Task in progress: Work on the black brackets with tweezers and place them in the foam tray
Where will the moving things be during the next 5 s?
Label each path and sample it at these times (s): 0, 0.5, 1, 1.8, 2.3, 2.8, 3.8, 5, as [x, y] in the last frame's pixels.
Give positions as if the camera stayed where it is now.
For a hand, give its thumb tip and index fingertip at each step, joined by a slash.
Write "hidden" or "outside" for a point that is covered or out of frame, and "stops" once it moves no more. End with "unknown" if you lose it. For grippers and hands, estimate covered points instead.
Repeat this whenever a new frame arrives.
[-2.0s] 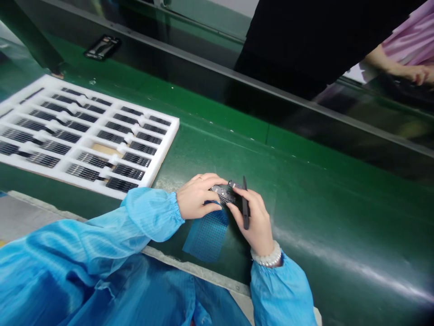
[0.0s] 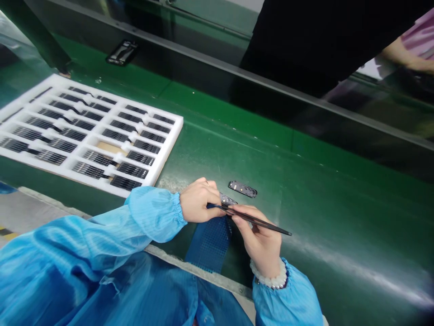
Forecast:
black tweezers: [258, 222] [257, 222] [257, 223] [269, 203] [267, 202] [267, 204] [267, 216] [261, 218]
right hand: [233, 216]/[232, 209] [233, 216]/[232, 208] [233, 216]/[231, 209] [249, 199]/[249, 198] [247, 198]/[246, 199] [248, 199]/[246, 199] [248, 210]/[247, 204] [242, 215]/[248, 212]

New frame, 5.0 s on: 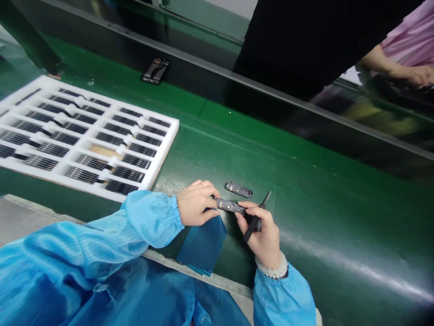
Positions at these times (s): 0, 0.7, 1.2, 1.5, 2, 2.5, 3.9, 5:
black tweezers: [256, 217] [280, 218] [246, 228] [245, 228] [272, 231] [262, 232] [266, 218] [264, 219]
blue dotted adhesive sheet: [203, 245] [208, 240] [218, 236] [215, 237] [211, 241] [207, 245] [195, 248] [195, 247]
black bracket: [230, 206] [236, 191] stops
left hand: [220, 213]/[214, 211] [224, 214]/[218, 213] [227, 220]/[229, 207] [226, 218]/[231, 209] [225, 219]/[224, 218] [224, 218]/[218, 221] [219, 218]/[214, 221] [218, 217]/[216, 220]
right hand: [238, 215]/[244, 212] [265, 208]/[269, 200] [229, 221]/[234, 215] [231, 222]/[233, 218] [259, 225]/[254, 205] [235, 227]/[234, 216] [245, 212]/[243, 211] [244, 213]/[242, 213]

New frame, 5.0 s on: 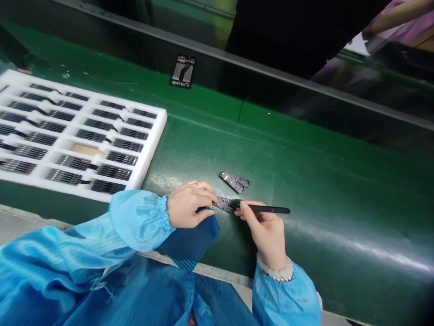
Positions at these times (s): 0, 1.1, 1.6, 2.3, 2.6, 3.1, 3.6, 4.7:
black tweezers: [262, 208] [261, 209] [258, 216] [257, 224] [256, 223] [255, 223] [240, 218] [267, 194]
black bracket: [224, 205] [225, 204] [226, 204] [225, 204] [224, 203] [224, 204] [220, 204] [233, 182]
right hand: [241, 204]/[239, 203] [240, 204]/[237, 204] [237, 210]/[234, 207] [237, 217]/[235, 210] [237, 216]/[234, 210] [242, 214]/[240, 201] [228, 214]/[226, 207] [248, 189]/[256, 180]

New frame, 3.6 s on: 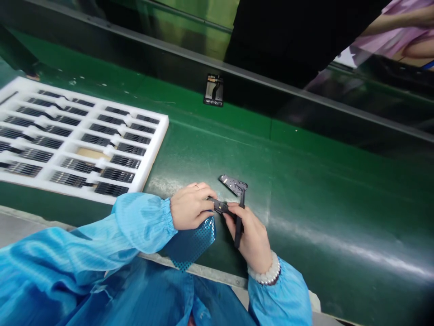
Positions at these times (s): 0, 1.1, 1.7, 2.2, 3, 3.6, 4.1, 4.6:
black tweezers: [239, 220] [266, 197] [248, 228] [267, 225] [258, 231] [259, 232] [258, 233] [256, 234]
blue dotted adhesive sheet: [191, 243] [192, 245] [208, 243] [205, 243] [204, 248] stops
black bracket: [220, 206] [233, 185] stops
left hand: [215, 212]/[211, 211] [217, 217]/[214, 216] [222, 219]/[226, 211] [223, 215]/[217, 218] [221, 216]/[208, 223] stops
right hand: [228, 217]/[225, 210] [247, 192]/[255, 183] [227, 220]/[231, 211] [253, 224]/[246, 209] [233, 225]/[232, 217] [233, 225]/[232, 217] [231, 226]/[230, 218] [229, 226]/[228, 220]

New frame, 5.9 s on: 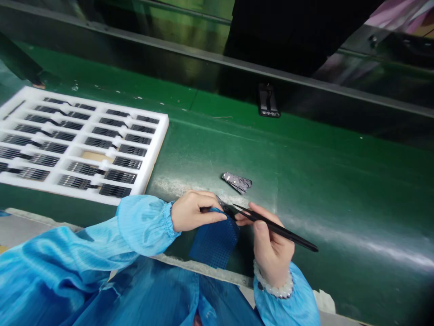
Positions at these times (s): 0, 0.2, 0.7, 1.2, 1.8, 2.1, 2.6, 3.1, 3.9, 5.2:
black tweezers: [277, 228] [267, 229] [269, 226] [270, 216] [264, 216] [263, 216] [263, 216] [256, 227] [248, 190] [261, 186]
blue dotted adhesive sheet: [214, 240] [214, 239] [212, 240] [197, 247] [197, 249] [197, 250] [196, 250] [196, 250] [195, 256] [194, 266]
left hand: [227, 217]/[222, 218] [226, 216]/[224, 217] [226, 217]/[225, 219] [217, 221]/[216, 223] [218, 218]/[214, 220] [218, 218]/[215, 220] [218, 218]/[218, 217] [218, 217]/[221, 213] [218, 228]/[215, 231] [219, 241]/[218, 241]
right hand: [254, 221]/[250, 205] [244, 222]/[243, 210] [243, 220]/[239, 214] [248, 212]/[246, 208] [242, 212]/[239, 210] [240, 212]/[238, 210] [240, 212]/[238, 210] [238, 221]/[236, 214] [237, 190]/[238, 181] [248, 187]/[251, 176]

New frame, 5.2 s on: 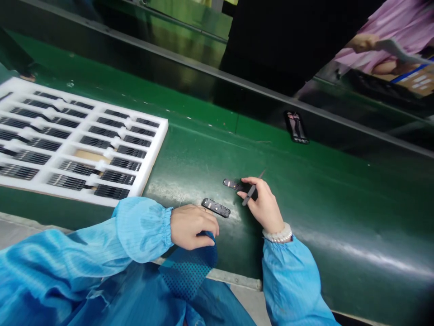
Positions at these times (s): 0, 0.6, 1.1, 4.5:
black tweezers: [252, 190] [249, 193] [264, 199] hidden
blue dotted adhesive sheet: [189, 267] [190, 265] [189, 265] [176, 211]
black bracket: [235, 185] [234, 187] [234, 191] [113, 153]
black bracket: [235, 185] [234, 187] [234, 191] [113, 153]
black bracket: [235, 185] [234, 187] [234, 191] [113, 153]
black bracket: [235, 184] [234, 187] [234, 191] [113, 153]
left hand: [213, 242]/[212, 242] [214, 242]/[212, 241] [213, 240]/[211, 241] [99, 161]/[108, 149]
right hand: [240, 191]/[243, 181] [241, 193]/[243, 184] [260, 194]/[260, 191] unknown

